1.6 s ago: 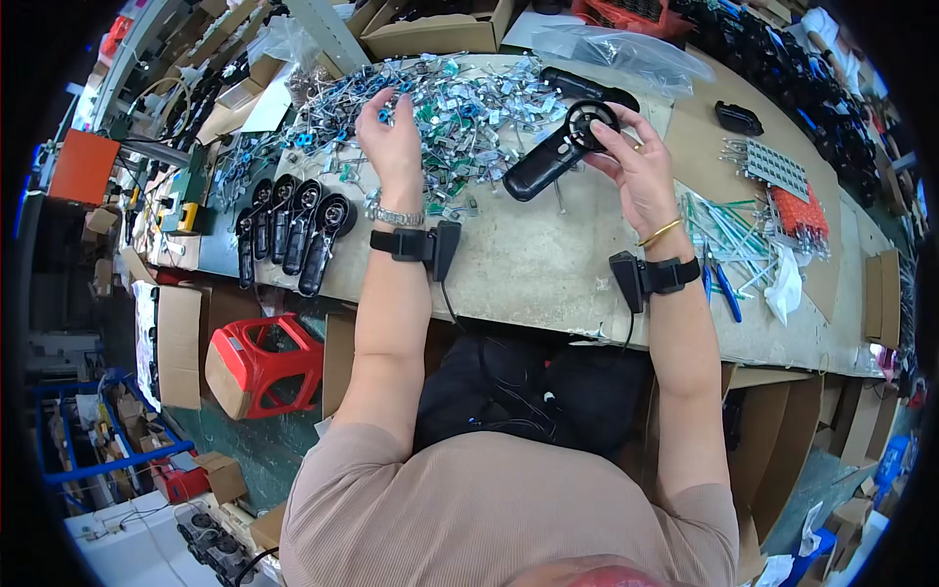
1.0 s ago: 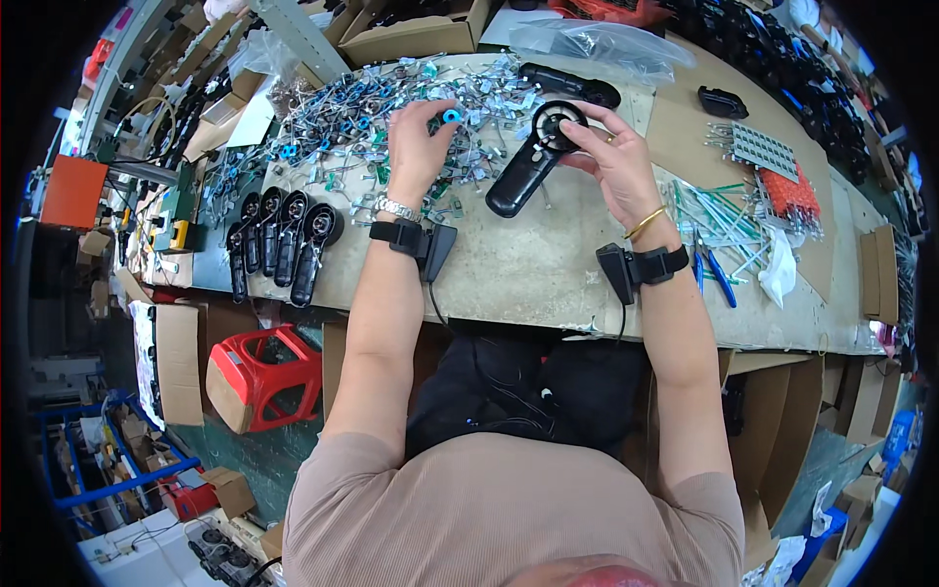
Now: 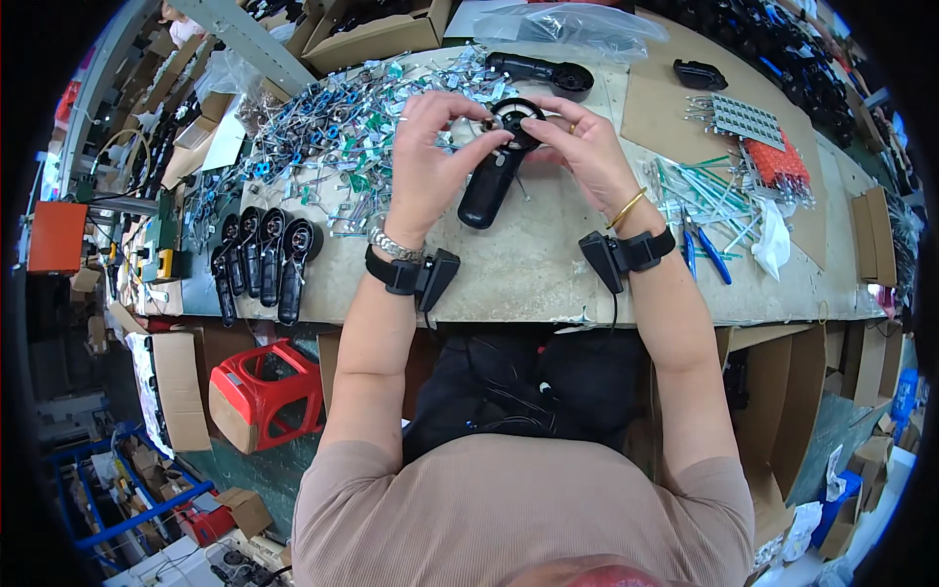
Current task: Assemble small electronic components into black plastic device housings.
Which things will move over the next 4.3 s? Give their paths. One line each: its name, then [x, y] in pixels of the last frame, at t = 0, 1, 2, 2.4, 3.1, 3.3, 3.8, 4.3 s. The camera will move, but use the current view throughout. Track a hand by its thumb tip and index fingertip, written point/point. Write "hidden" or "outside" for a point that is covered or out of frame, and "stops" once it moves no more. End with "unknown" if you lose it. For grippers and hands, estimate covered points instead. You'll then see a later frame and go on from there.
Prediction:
black plastic fan housing: [497, 163] [497, 168] [499, 167] [500, 171] [500, 170] [501, 169] [503, 170] [511, 181]
small round motor with wire: [491, 125] [511, 126] [513, 122] [512, 123] [513, 126] [517, 123] [518, 125] [521, 135]
left hand: [498, 133]/[481, 112] [502, 123]/[490, 109] [507, 135]/[506, 112] [507, 136]/[503, 117] [504, 135]/[503, 118] [508, 135]/[510, 114] [511, 137]/[510, 118] [512, 138]/[510, 125]

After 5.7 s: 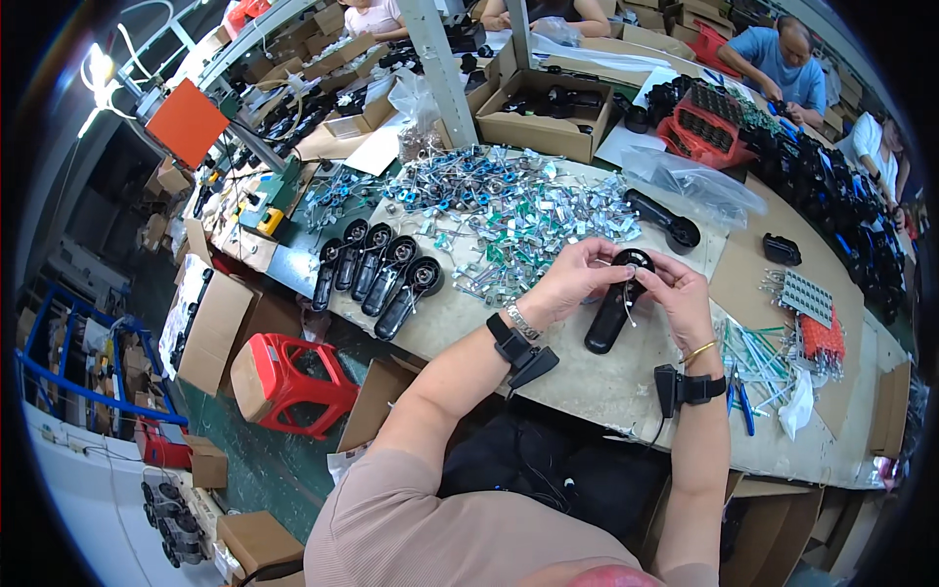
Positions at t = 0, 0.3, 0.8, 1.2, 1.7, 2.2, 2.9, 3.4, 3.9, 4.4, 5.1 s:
black plastic fan housing: [615, 302] [613, 303] [598, 295] [617, 290] [616, 295] [621, 308] [616, 306] [614, 311] [614, 345] [434, 315] [308, 276]
small round motor with wire: [632, 269] [633, 268] [631, 259] [629, 251] [628, 261] [636, 270] hidden hidden hidden [442, 276] [302, 254]
left hand: [629, 270]/[627, 257] [628, 272]/[627, 259] [615, 259]/[621, 252] [612, 248]/[618, 244] [620, 254]/[621, 253] [628, 262]/[631, 259] [628, 263]/[625, 259] [618, 263]/[622, 259] [637, 321]/[646, 304] [424, 282]/[421, 258] [296, 253]/[290, 259]
right hand: [641, 272]/[643, 251] [642, 274]/[642, 254] [634, 261]/[631, 249] [776, 268]/[777, 269] [640, 278]/[643, 259] [639, 287]/[645, 272] [637, 281]/[642, 271] [631, 293]/[642, 273] [648, 323]/[649, 305] [653, 345]/[657, 328] [643, 390]/[649, 377]

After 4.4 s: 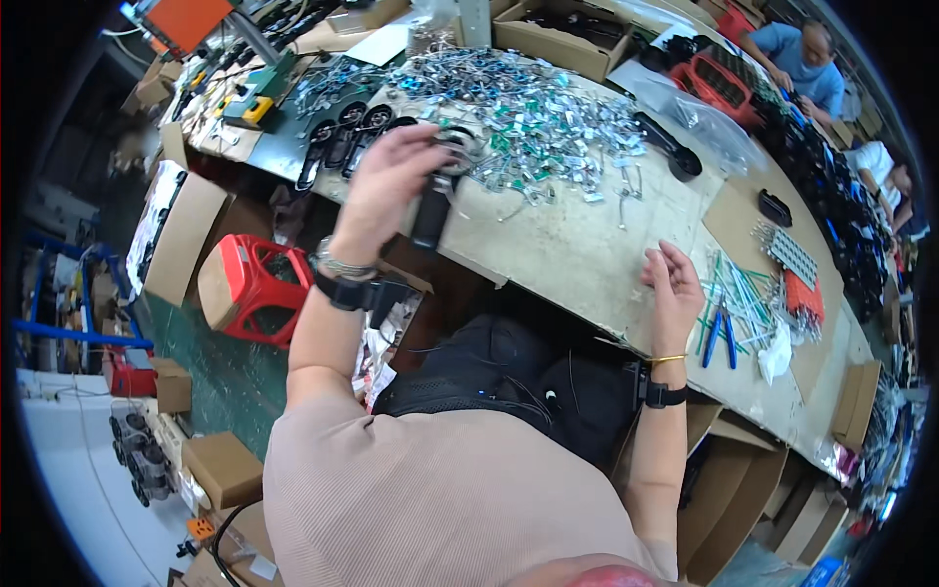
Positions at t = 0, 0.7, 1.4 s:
black plastic fan housing: [442, 188] [295, 160] [293, 164]
small round motor with wire: [456, 148] [293, 137] [295, 144]
left hand: [438, 150]/[435, 130] [286, 137]/[279, 143] [275, 135]/[275, 133]
right hand: [657, 257]/[660, 243] [641, 302]/[646, 290] [662, 302]/[665, 288]

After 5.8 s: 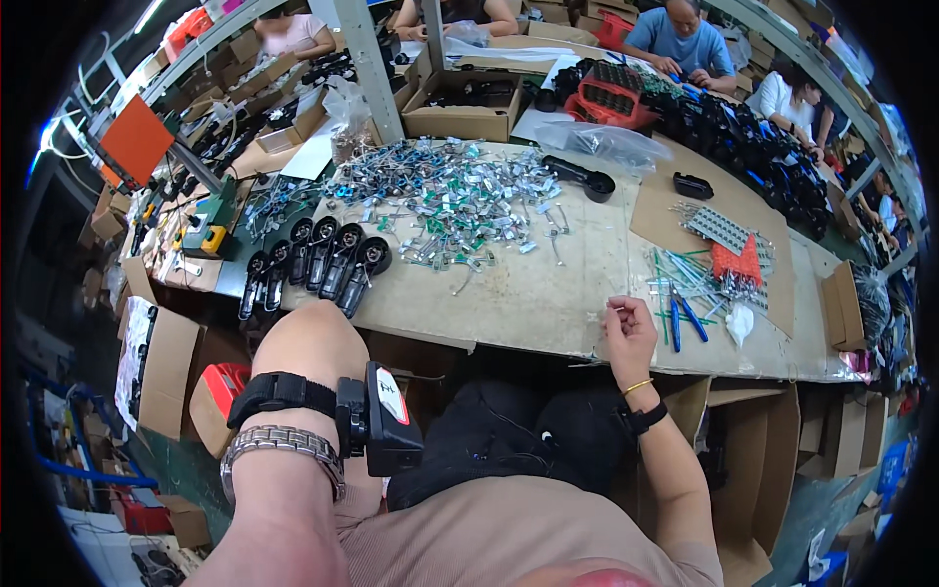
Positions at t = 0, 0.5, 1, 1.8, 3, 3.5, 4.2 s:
small circuit board with wires: hidden hidden [567, 232] [563, 231] [579, 182] [585, 199] [636, 192]
right hand: [611, 310]/[615, 301] [613, 307]/[615, 300] [615, 310]/[616, 303] [617, 295]/[618, 287] [566, 194]/[563, 186] [592, 203]/[588, 196] [630, 194]/[630, 190]

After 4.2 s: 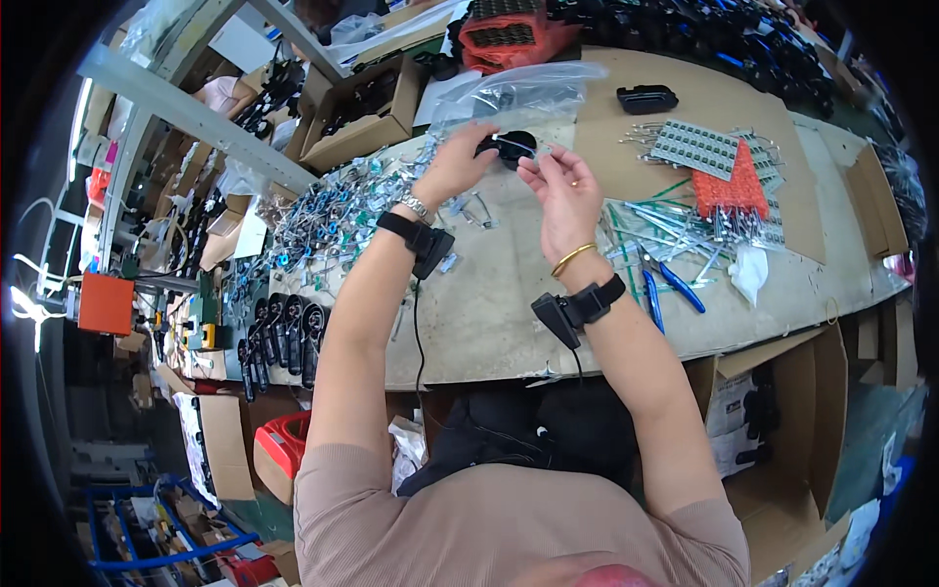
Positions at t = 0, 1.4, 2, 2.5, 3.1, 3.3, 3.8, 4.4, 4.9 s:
black plastic fan housing: [499, 145] [474, 230] [471, 198] [449, 224] [438, 222] [432, 220] [429, 219] stops
small circuit board with wires: [540, 154] [510, 166] [503, 162] [462, 190] [468, 180] stops
left hand: [494, 157]/[497, 131] [457, 250]/[463, 217] [469, 228]/[480, 205] [454, 223]/[467, 215] [434, 218]/[448, 211] [427, 216]/[441, 209] [424, 215]/[441, 210] [419, 214]/[434, 207] [416, 214]/[431, 206]
right hand: [543, 154]/[544, 147] [520, 170]/[521, 162] [514, 170]/[515, 160] [478, 194]/[475, 183] [483, 190]/[480, 177] stops

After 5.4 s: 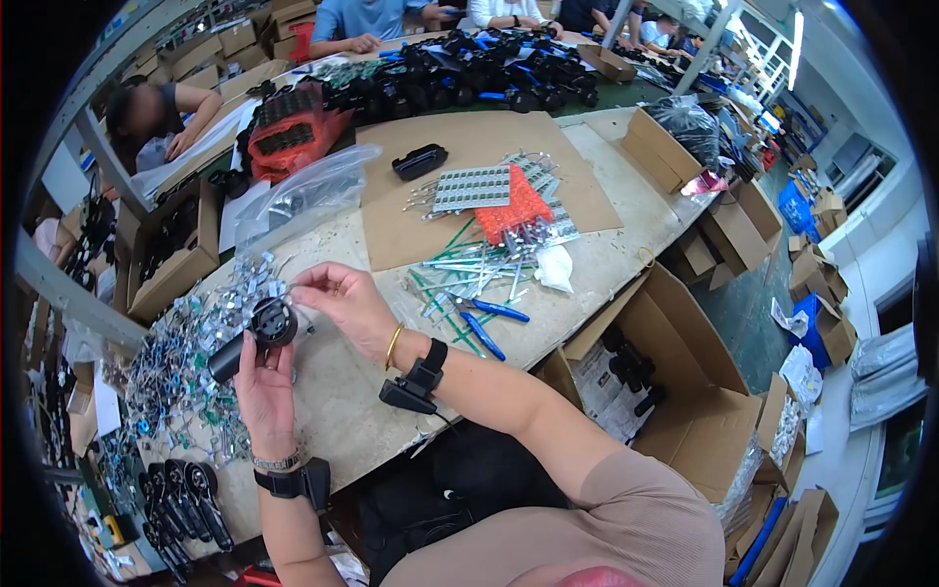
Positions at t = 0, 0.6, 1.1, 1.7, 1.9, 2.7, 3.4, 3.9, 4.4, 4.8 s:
black plastic fan housing: [251, 338] [254, 330] [252, 331] [245, 332] [248, 330] [244, 332] [250, 326] [244, 323] [254, 316] [258, 310]
small circuit board with wires: [289, 293] [302, 282] [300, 293] [296, 308] [296, 310] [290, 325] [289, 316] [287, 318] [300, 309] [305, 306]
left hand: [247, 333]/[259, 320] [257, 322]/[264, 311] [259, 320]/[265, 315] [260, 324]/[262, 319] [261, 325]/[262, 319] [263, 329]/[246, 321] [270, 333]/[248, 314] [277, 335]/[256, 314] [291, 329]/[269, 308] [297, 328]/[274, 303]
right hand: [301, 292]/[299, 280] [313, 287]/[308, 271] [310, 297]/[304, 286] [312, 315]/[302, 310] [311, 317]/[302, 312] [305, 329]/[295, 322] [296, 319]/[295, 311] [297, 319]/[296, 306] [306, 310]/[305, 296] [308, 306]/[310, 292]

